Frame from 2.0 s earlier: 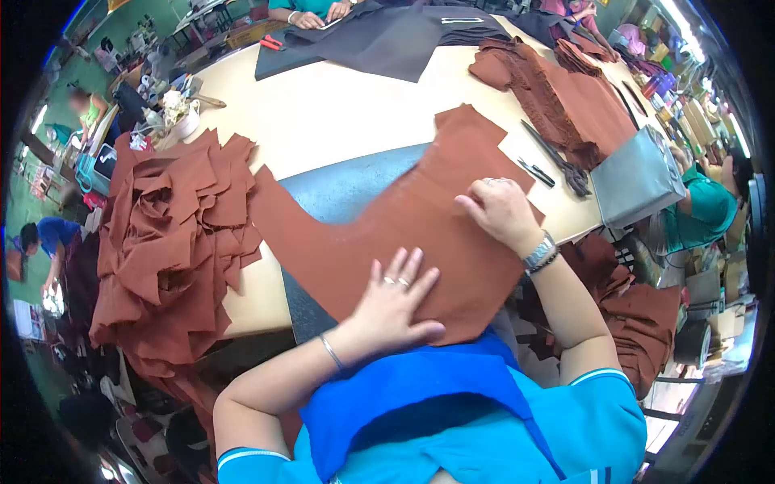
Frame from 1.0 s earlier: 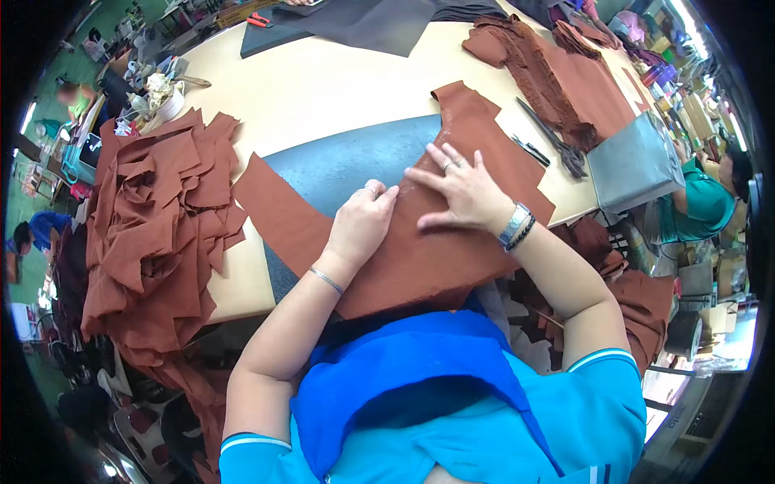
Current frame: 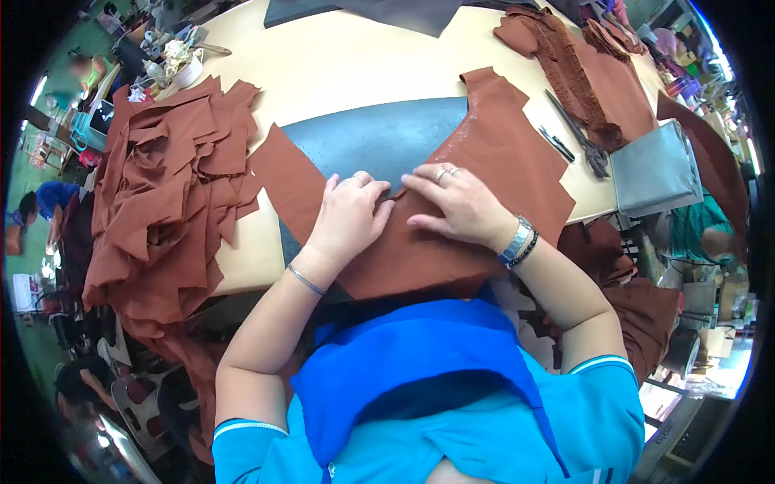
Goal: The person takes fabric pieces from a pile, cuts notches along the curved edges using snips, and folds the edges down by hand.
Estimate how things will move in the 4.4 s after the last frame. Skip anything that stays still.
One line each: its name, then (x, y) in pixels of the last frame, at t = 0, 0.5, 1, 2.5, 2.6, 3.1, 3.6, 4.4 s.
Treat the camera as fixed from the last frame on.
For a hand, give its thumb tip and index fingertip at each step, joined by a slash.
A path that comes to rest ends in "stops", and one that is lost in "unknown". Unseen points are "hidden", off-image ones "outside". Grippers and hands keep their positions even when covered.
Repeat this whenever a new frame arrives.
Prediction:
rust-brown fabric piece: (430, 240) (422, 247) (416, 244) (222, 296) (154, 350) outside (236, 428) (260, 382)
left hand: (387, 199)/(385, 191) (368, 211)/(375, 208) (345, 212)/(353, 207) (132, 308)/(138, 290) (91, 343)/(96, 326) unknown
right hand: (414, 222)/(412, 180) (403, 242)/(397, 195) (400, 255)/(387, 202) (410, 149)/(406, 124) (416, 154)/(412, 133) (418, 157)/(414, 133) (419, 159)/(415, 136) (414, 162)/(416, 139)

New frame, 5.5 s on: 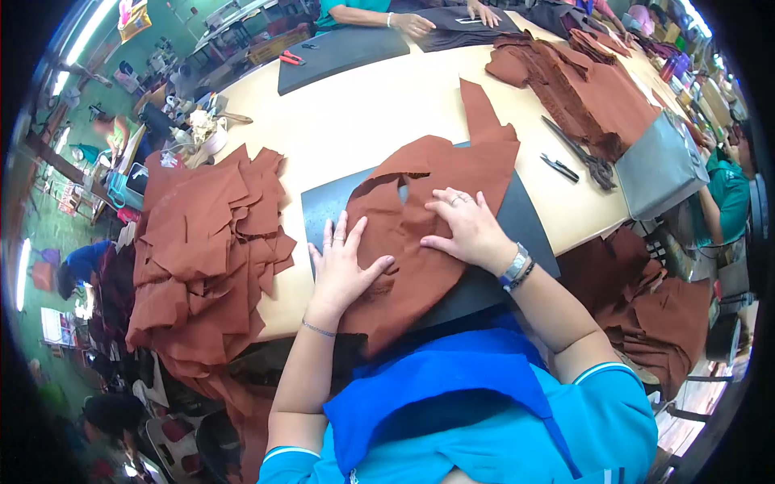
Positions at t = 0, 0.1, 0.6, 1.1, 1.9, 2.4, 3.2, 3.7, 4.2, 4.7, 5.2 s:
rust-brown fabric piece: (412, 230) (415, 236) (439, 224) (455, 262) (429, 156) (440, 150) (427, 162) (423, 166) (414, 166) stops
small black thread snips: (561, 168) (561, 168) (561, 168) (561, 168) (561, 168) (561, 168) (561, 168) (561, 168) (568, 155) (420, 256) (415, 254)
left hand: (389, 262)/(360, 220) (382, 262)/(350, 223) (406, 333)/(387, 263) (257, 299)/(254, 275) (378, 256)/(358, 219) (410, 218)/(408, 193) (349, 264)/(325, 251) (372, 244)/(384, 235) (368, 249)/(377, 239) stops
right hand: (428, 240)/(433, 206) (441, 230)/(448, 215) (534, 212)/(538, 210) (620, 160)/(640, 148) (429, 225)/(425, 199) (437, 210)/(431, 204) (399, 295)/(419, 264) (409, 290)/(408, 296) (568, 156)/(565, 139) (410, 237)/(400, 256) (408, 234)/(397, 255)

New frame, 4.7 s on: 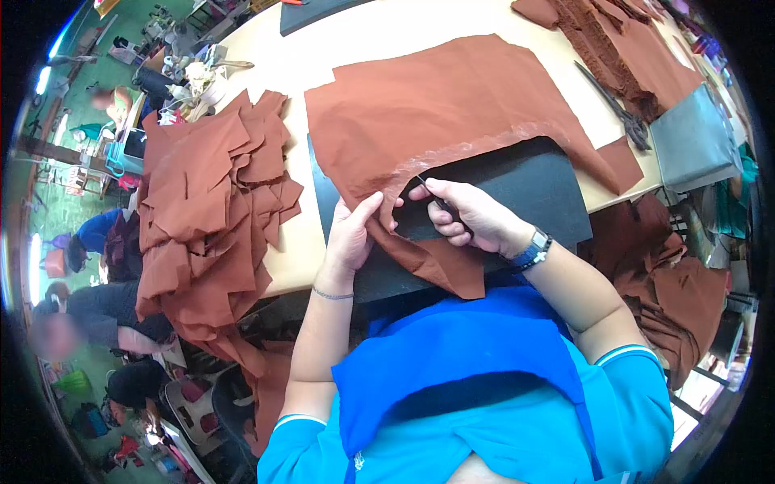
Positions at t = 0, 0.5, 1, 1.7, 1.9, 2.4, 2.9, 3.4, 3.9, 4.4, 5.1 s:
rust-brown fabric piece: (436, 103) (436, 104) (435, 106) (414, 117) (353, 134) (396, 111) (399, 110) (394, 110) (395, 109) (403, 109) (352, 111)
small black thread snips: (441, 203) (434, 200) (435, 199) (431, 161) (419, 167) (507, 176) (496, 156) (492, 159) (488, 162) (565, 131) (632, 103)
left hand: (376, 192)/(387, 183) (375, 192)/(386, 181) (377, 193)/(388, 183) (333, 238)/(284, 200) (401, 173)/(397, 140) (435, 159)/(432, 155) (430, 156)/(429, 150) (432, 154)/(430, 153) (430, 153)/(429, 149) (409, 180)/(413, 152) (366, 163)/(352, 120)
right hand: (430, 181)/(417, 202) (427, 177)/(415, 201) (430, 179)/(417, 202) (429, 181)/(434, 150) (417, 169)/(415, 148) (511, 153)/(489, 168) (502, 135)/(482, 148) unknown

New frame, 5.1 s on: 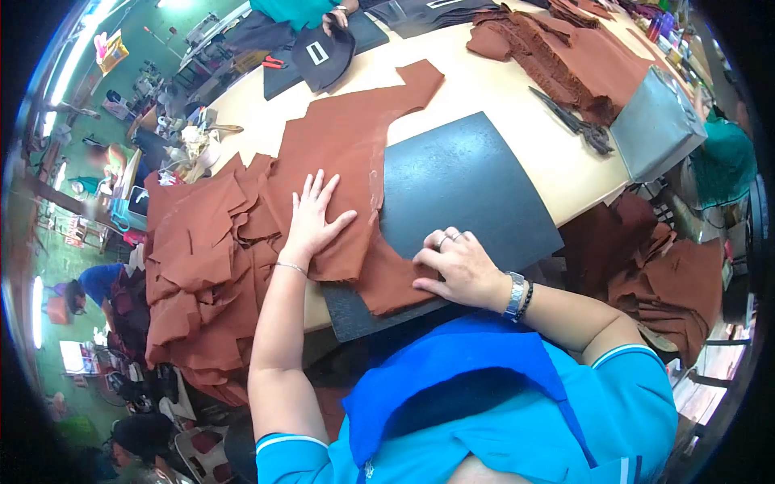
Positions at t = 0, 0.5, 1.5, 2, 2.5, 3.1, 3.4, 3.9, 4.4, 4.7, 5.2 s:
rust-brown fabric piece: (333, 169) (362, 209) (402, 239) (397, 242) (398, 245) (401, 240) (395, 245) (457, 243) (461, 239) (460, 244) (453, 255)
left hand: (351, 214)/(335, 176) (385, 252)/(363, 192) (462, 213)/(458, 201) (430, 205)/(446, 206) (410, 193)/(421, 192) (408, 187)/(421, 185) (375, 173)/(376, 154) (420, 273)/(412, 221) (416, 223)/(411, 203) (406, 234)/(408, 223) (398, 243)/(399, 233)
right hand: (419, 288)/(426, 261) (516, 165)/(511, 153) (489, 205)/(481, 199) (492, 219)/(482, 209) (473, 226)/(463, 207) (455, 214)/(439, 194) (493, 243)/(493, 234) (461, 145)/(453, 128) (453, 192)/(437, 179) (455, 195)/(436, 182) (452, 211)/(427, 198)

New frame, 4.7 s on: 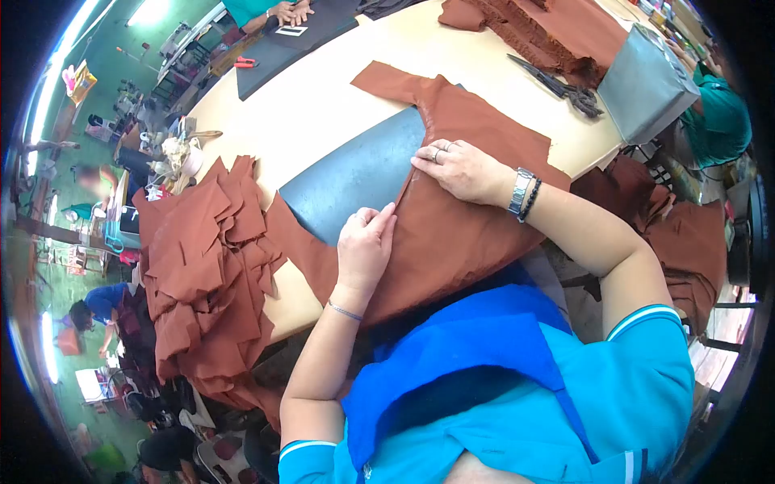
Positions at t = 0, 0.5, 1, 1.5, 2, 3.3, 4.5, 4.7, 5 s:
rust-brown fabric piece: (448, 224) (440, 236) (430, 246) (426, 247) (421, 242) (413, 234) outside (309, 455) (323, 451)
left hand: (391, 218)/(391, 207) (382, 229)/(383, 218) (374, 240)/(379, 228) (359, 256)/(358, 250) (349, 261)/(355, 255) (335, 294)/(298, 285) outside (255, 421)/(251, 425) (292, 397)/(278, 410)
right hand: (438, 173)/(417, 161) (436, 190)/(408, 179) (417, 217)/(390, 206) (405, 237)/(381, 227) (396, 252)/(372, 238) (378, 360)/(349, 349) (409, 173)/(408, 175) (412, 167)/(411, 168) (413, 166)/(411, 169)

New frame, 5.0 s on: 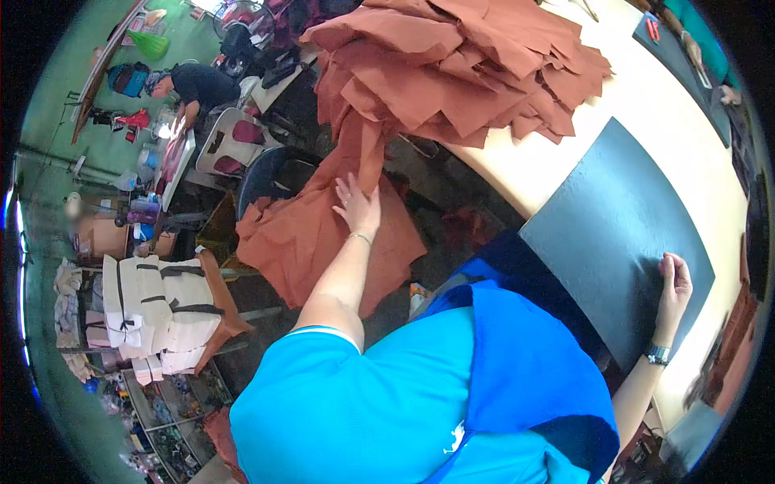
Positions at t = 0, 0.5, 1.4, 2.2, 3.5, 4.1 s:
rust-brown fabric piece: (424, 34) (471, 15) (662, 229) (635, 380) (696, 221) (703, 226)
left hand: (372, 186)/(345, 175) (476, 41)/(443, 19) (625, 262)/(636, 253) (593, 190)/(608, 198) (636, 173)/(632, 179) (648, 209)/(651, 206)
right hand: (667, 259)/(663, 256) (663, 256)/(660, 259) (685, 277)/(681, 267) unknown

